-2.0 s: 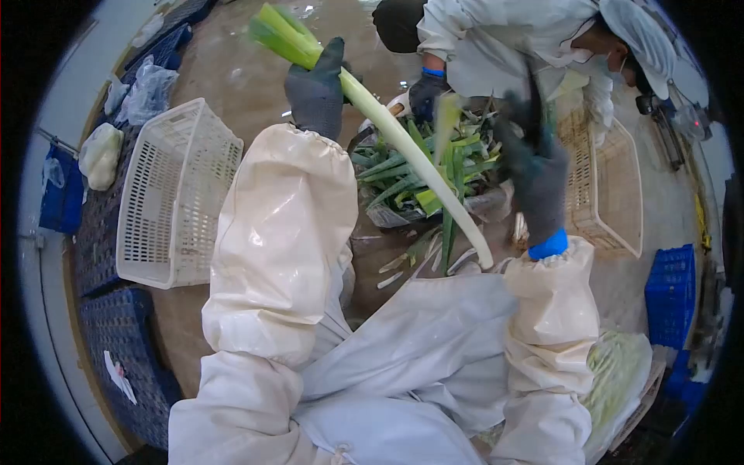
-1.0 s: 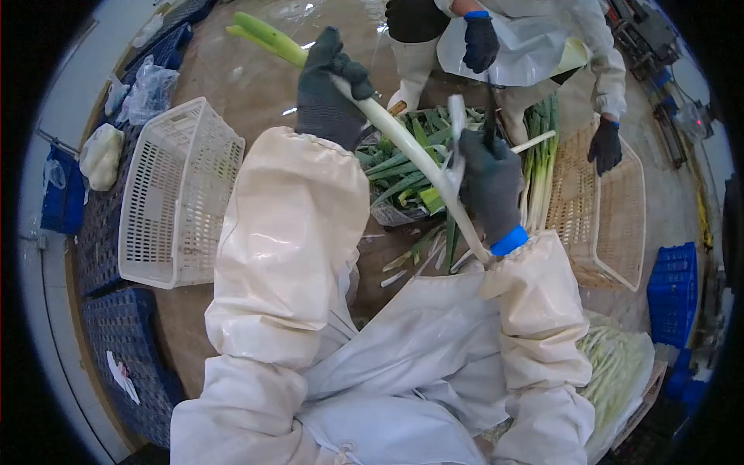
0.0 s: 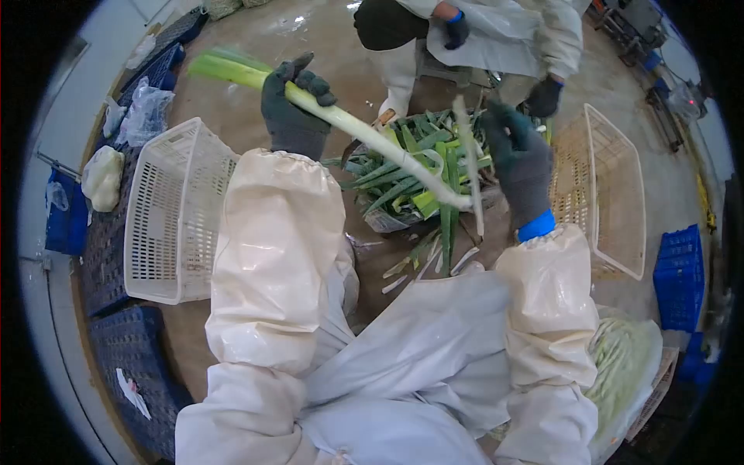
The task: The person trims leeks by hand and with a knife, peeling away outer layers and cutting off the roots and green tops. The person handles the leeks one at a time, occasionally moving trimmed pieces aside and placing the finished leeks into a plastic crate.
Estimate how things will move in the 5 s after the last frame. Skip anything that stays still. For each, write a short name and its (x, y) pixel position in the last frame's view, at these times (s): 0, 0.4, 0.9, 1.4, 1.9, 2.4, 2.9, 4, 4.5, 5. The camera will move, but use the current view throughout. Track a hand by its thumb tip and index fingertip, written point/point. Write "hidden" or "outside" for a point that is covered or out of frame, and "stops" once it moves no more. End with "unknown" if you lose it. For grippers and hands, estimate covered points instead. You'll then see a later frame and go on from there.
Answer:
slender trimmed leek: (346, 122) (350, 132) (339, 127) (344, 128) (338, 107) (334, 85) (330, 89) (341, 94) (359, 98) (307, 80)
curved knife with wooden handle: (579, 149) (521, 147) (454, 149) (525, 124) (543, 125) (560, 125) (577, 126) (501, 136) (499, 146) (516, 140)
long pale strip of leek skin: (471, 163) (458, 187) (440, 218) stops
left hand: (282, 65)/(308, 56) (287, 57)/(335, 56) (261, 65)/(300, 55) (251, 78)/(281, 71) (285, 64)/(305, 64) (410, 90)/(427, 99) (362, 72)/(380, 83) (323, 64)/(337, 76) (302, 59)/(323, 64) (296, 60)/(321, 60)
right hand: (491, 125)/(495, 109) (398, 175)/(402, 162) (424, 159)/(425, 148) (483, 129)/(481, 130) (448, 176)/(452, 157) (440, 140)/(450, 116) (539, 111)/(541, 105) (480, 140)/(476, 144) (489, 145)/(480, 162) (496, 137)/(500, 137)

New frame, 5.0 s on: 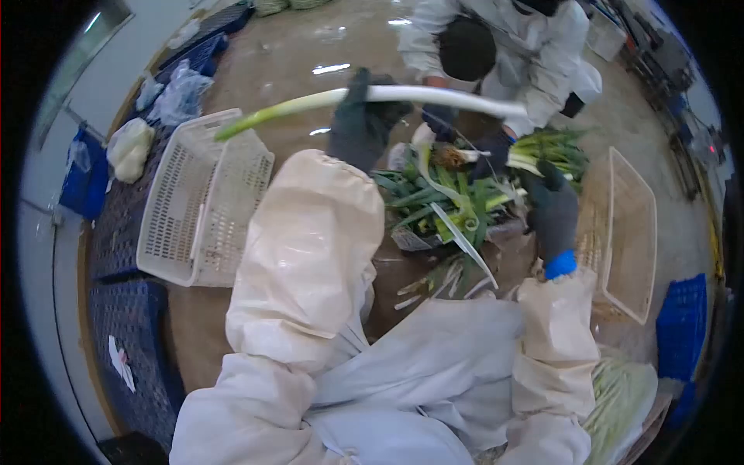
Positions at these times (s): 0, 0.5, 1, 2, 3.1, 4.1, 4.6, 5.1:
slender trimmed leek: (366, 93) (435, 114) (525, 205) (478, 183) (491, 199) (491, 201) (502, 197) (499, 194)
curved knife with wooden handle: (549, 179) (567, 175) (586, 171) (607, 178) (540, 179) (551, 177) (574, 172) (557, 176)
green outer leek leaf: hidden hidden (582, 133) (610, 163) hidden hidden hidden hidden
left hand: (359, 72)/(381, 77) (484, 181)/(479, 173) (513, 267)/(513, 263) (476, 142)/(499, 173) (488, 152)/(506, 188) (490, 152)/(511, 187) (502, 159)/(515, 204) (509, 184)/(505, 177)
right hand: (530, 173)/(533, 173) (539, 171)/(550, 156) (556, 159)/(549, 157) (568, 152)/(575, 153) (506, 173)/(515, 174) (520, 169)/(524, 177) (546, 162)/(546, 163) (528, 165)/(527, 160)

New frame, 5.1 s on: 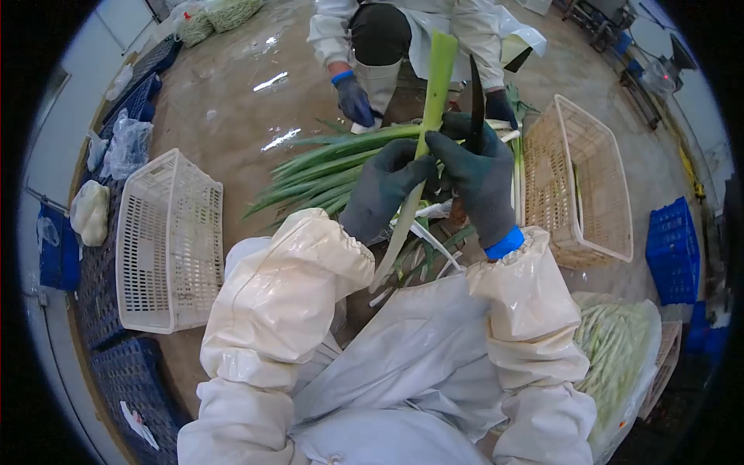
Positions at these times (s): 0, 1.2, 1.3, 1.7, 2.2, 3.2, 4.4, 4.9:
slender trimmed leek: (420, 172) (363, 174) (344, 167) (330, 156) (611, 165) hidden hidden hidden
thick leek with cut green top: hidden hidden hidden (471, 183) (471, 183) (471, 183) (543, 214) (477, 153)
curved knife with wooden handle: (477, 137) hidden hidden (401, 202) (640, 284) (511, 209) (573, 222) (527, 200)
left hand: (429, 159)/(427, 152) (353, 110)/(359, 108) (293, 102)/(317, 104) (236, 105)/(276, 100) (294, 86)/(325, 101) (286, 88)/(316, 98) (280, 88)/(311, 97) (295, 90)/(303, 82)
right hand: (439, 134)/(440, 130) (453, 138)/(462, 125) (426, 154)/(433, 149) (401, 221)/(412, 205) (625, 280)/(636, 268) (516, 207)/(508, 205) (569, 215)/(565, 203) (535, 179)/(534, 156)

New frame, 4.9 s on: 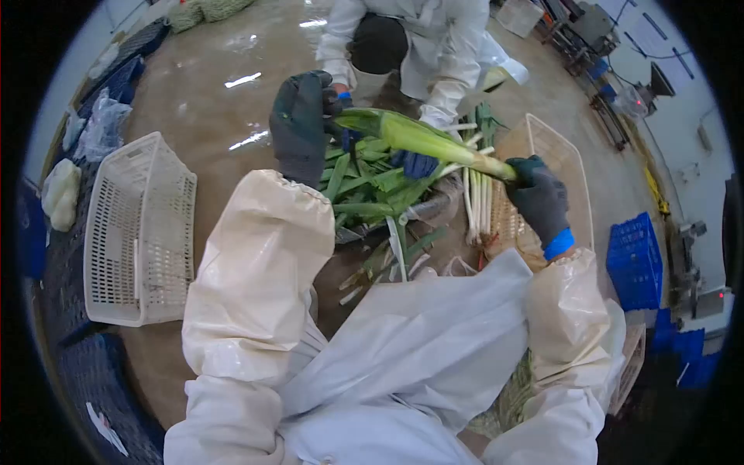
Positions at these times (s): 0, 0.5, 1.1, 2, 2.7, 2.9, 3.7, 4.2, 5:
thick leek with cut green top: (465, 156) (395, 141) (418, 140) (391, 139) (389, 144) (389, 140) (371, 139) (386, 148) (430, 129)
curved knife with wooden handle: (500, 202) (430, 167) (445, 159) (431, 151) (427, 155) (436, 151) (437, 150) (422, 159) (464, 138)
long bent green leek leaf: hidden (329, 73) (374, 115) (312, 107) (335, 95) (335, 84) (319, 91) (318, 99) hidden
left hand: (318, 80)/(323, 75) (322, 83)/(328, 79) (380, 158)/(374, 145) (366, 107)/(377, 113) (371, 114)/(385, 118) (366, 111)/(384, 111) (331, 94)/(351, 95) (367, 128)/(377, 119) (374, 125)/(381, 142)
right hand: (510, 183)/(511, 163) (410, 184)/(404, 170) (418, 165)/(417, 159) (400, 157)/(408, 139) (392, 164)/(399, 161) (397, 159)/(404, 158) (401, 154)/(406, 153) (386, 172)/(387, 162) (430, 142)/(427, 141)

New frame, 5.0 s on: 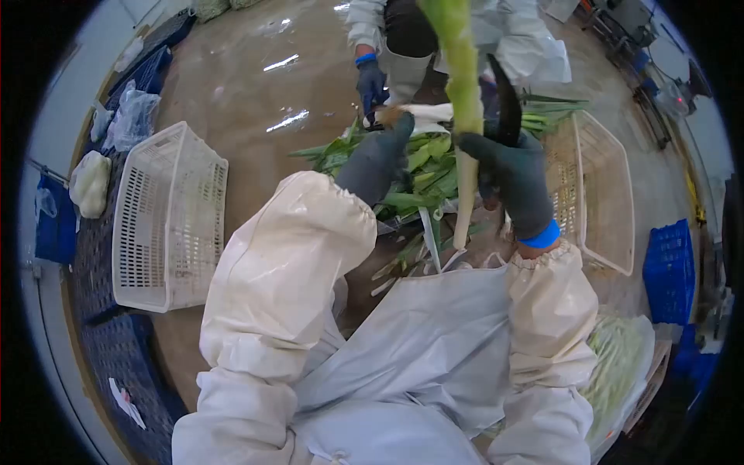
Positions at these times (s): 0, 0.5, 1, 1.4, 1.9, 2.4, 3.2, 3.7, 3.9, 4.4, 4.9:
thick leek with cut green top: (467, 122) (424, 136) (411, 120) (378, 109) (312, 101) (400, 125) (379, 114) (314, 134) (334, 142) (368, 152) (411, 117)
curved knife with wooden handle: (507, 134) (462, 151) (489, 143) (547, 140) (626, 172) (481, 142) (557, 139) (625, 190) (587, 159) (429, 185) (493, 159)
wide translucent strip of leek skin: hidden hidden hidden hidden hidden hidden (509, 131) (579, 156) (537, 138) (456, 168) hidden
left hand: (405, 114)/(414, 132) (420, 112)/(422, 115) (414, 118)/(412, 113) (355, 93)/(367, 96) (307, 89)/(309, 92) (377, 90)/(395, 91) (346, 87)/(369, 81) (237, 124)/(260, 114) (234, 162)/(256, 154) (278, 101)/(323, 95) (390, 100)/(426, 114)
right hand: (467, 137)/(465, 135) (432, 152)/(441, 136) (462, 141)/(456, 138) (533, 121)/(518, 118) (626, 150)/(615, 137) (446, 144)/(447, 129) (543, 118)/(534, 128) (632, 169)/(626, 165) (591, 138)/(580, 137) (392, 195)/(395, 175) (454, 149)/(459, 136)

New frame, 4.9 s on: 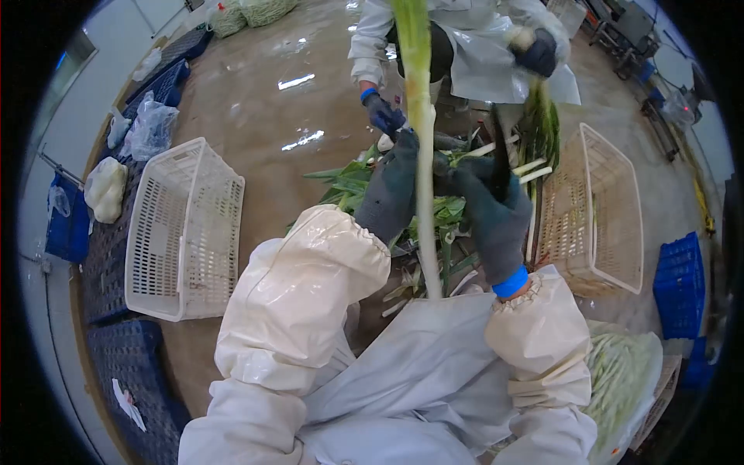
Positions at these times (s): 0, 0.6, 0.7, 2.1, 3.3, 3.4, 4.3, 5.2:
thick leek with cut green top: (423, 145) (459, 178) (456, 180) (414, 166) (468, 195) (475, 186) (432, 167) (479, 185)
curved knife with wooden handle: (500, 186) (517, 170) (516, 171) (548, 160) (511, 176) (524, 172) (565, 162) (540, 170)
left hand: (403, 129)/(437, 142) (442, 150)/(475, 200) (440, 147)/(478, 201) (378, 123)/(453, 148) (469, 175)/(483, 193) (473, 180)/(480, 193) (409, 138)/(453, 189) (477, 181)/(483, 211)
right hand: (463, 177)/(468, 164) (488, 165)/(479, 178) (488, 165)/(481, 186) (525, 150)/(524, 141) (497, 166)/(494, 167) (508, 156)/(503, 155) (540, 145)/(531, 151) (507, 154)/(512, 150)

